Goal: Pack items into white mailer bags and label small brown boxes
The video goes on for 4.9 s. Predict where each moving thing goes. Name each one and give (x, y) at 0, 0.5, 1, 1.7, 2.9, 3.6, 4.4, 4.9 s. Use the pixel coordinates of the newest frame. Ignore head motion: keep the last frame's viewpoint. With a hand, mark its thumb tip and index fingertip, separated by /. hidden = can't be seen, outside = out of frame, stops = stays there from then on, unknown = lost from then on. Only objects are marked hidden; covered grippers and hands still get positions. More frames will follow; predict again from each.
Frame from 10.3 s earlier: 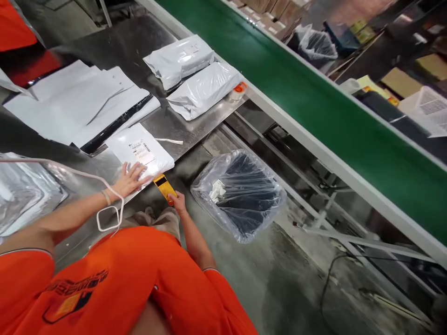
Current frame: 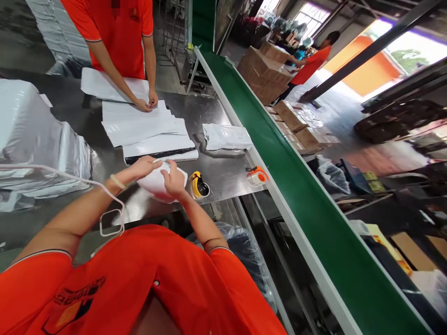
yellow tape dispenser: (199, 185) (199, 185) (199, 185) (199, 185) (199, 185) (199, 185) (198, 183) (200, 166)
right hand: (159, 171)/(163, 163) (165, 165)/(166, 163) (166, 174)/(167, 173) (170, 169)/(169, 178) (173, 180)/(175, 175) (173, 176)/(175, 174) (196, 192)/(198, 189) (209, 178)/(206, 177)

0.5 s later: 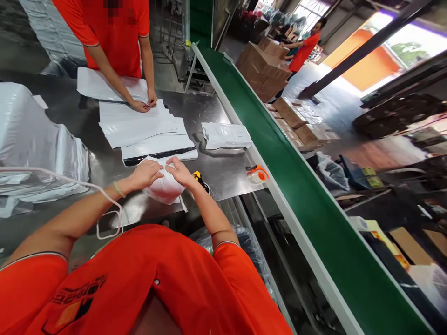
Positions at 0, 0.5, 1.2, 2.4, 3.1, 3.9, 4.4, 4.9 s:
yellow tape dispenser: (200, 181) (200, 181) (200, 181) (200, 181) (200, 181) (199, 183) (201, 168) (182, 174)
left hand: (164, 176)/(161, 174) (164, 172)/(154, 180) (167, 174)/(161, 179) (166, 174)/(169, 162) (169, 176)/(162, 181) (171, 175)/(171, 171) (173, 173)/(172, 170) (161, 153)/(166, 151)
right hand: (165, 167)/(166, 165) (166, 176)/(167, 175) (170, 171)/(169, 180) (174, 181)/(175, 176) (173, 178)/(176, 176) (197, 193)/(199, 190) (210, 180)/(206, 178) (190, 182)/(191, 183)

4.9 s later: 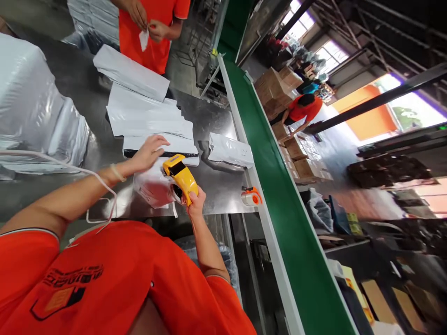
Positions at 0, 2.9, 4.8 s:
yellow tape dispenser: (182, 179) (121, 173) (173, 206)
white labeled mailer package: (155, 181) hidden (144, 188)
right hand: (187, 189)/(188, 190) (126, 173)/(128, 181) (178, 206)/(185, 215)

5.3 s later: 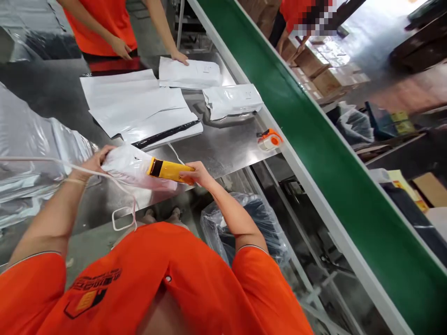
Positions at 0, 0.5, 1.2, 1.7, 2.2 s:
yellow tape dispenser: (172, 171) (153, 173) (204, 203) (205, 200) (205, 197)
white labeled mailer package: (136, 168) (152, 183) (163, 184) (165, 183) (156, 167)
left hand: (124, 172)/(122, 150) (137, 184)/(139, 151) (142, 184)/(149, 168) (145, 183)/(148, 166) (155, 179)/(156, 184)
right hand: (176, 173)/(184, 176) (155, 172)/(166, 177) (209, 207)/(221, 211) unknown

